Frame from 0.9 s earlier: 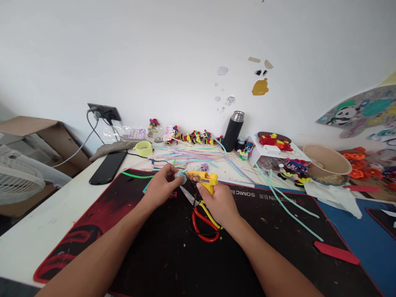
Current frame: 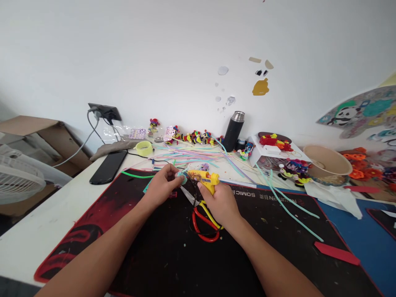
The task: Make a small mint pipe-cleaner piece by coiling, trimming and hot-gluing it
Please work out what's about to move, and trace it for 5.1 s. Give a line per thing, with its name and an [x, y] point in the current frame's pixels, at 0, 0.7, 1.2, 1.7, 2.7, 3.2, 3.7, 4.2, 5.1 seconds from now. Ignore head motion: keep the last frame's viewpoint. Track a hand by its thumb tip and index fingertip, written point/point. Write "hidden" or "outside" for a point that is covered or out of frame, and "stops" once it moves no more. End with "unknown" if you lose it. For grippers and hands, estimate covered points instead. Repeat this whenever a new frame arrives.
yellow hot glue gun: [207, 178] [207, 178] [208, 178] [213, 174] [231, 197] [238, 200] stops
right hand: [200, 183]/[206, 197] [200, 182]/[207, 197] [201, 182]/[207, 196] [206, 178]/[211, 195] [228, 188]/[222, 204] [236, 197]/[240, 206] [186, 185]/[189, 177] [186, 181]/[187, 180] [188, 183]/[188, 182]

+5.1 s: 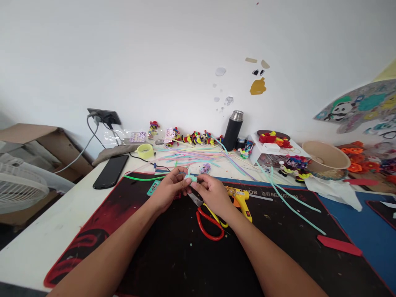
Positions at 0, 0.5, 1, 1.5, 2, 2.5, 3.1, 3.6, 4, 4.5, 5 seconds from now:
left hand: [193, 179]/[187, 174] [193, 179]/[187, 174] [192, 179]/[188, 176] [193, 179]/[188, 176] [193, 180]/[188, 176] [194, 182]/[188, 179] [193, 180]/[188, 180] stops
right hand: [191, 183]/[191, 182] [191, 182]/[192, 183] [191, 180]/[195, 185] [192, 179]/[195, 185] [195, 177]/[196, 184] [197, 176]/[201, 186] [196, 176]/[199, 188] [197, 173]/[196, 192] [194, 176]/[197, 190] [194, 176]/[200, 189] [196, 173]/[202, 187]

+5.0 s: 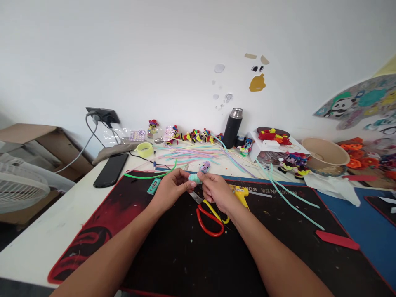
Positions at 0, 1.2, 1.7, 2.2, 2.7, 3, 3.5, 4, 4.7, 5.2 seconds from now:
right hand: [196, 171]/[202, 185] [196, 170]/[203, 186] [196, 170]/[203, 185] [196, 170]/[202, 186] [196, 170]/[202, 186] [196, 170]/[203, 186] [197, 170]/[201, 186] [197, 171]/[201, 186] [198, 171]/[198, 176] [198, 173]/[200, 175]

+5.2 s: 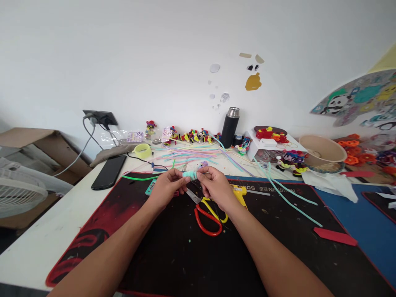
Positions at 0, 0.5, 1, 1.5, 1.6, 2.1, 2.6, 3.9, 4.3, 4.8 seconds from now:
left hand: [193, 177]/[184, 179] [194, 179]/[183, 180] [195, 179]/[184, 180] [194, 178]/[183, 179] [193, 178]/[182, 180] [193, 178]/[182, 181] [194, 178]/[184, 180] [195, 181]/[189, 172] [193, 176]/[189, 175] [194, 179]/[192, 178]

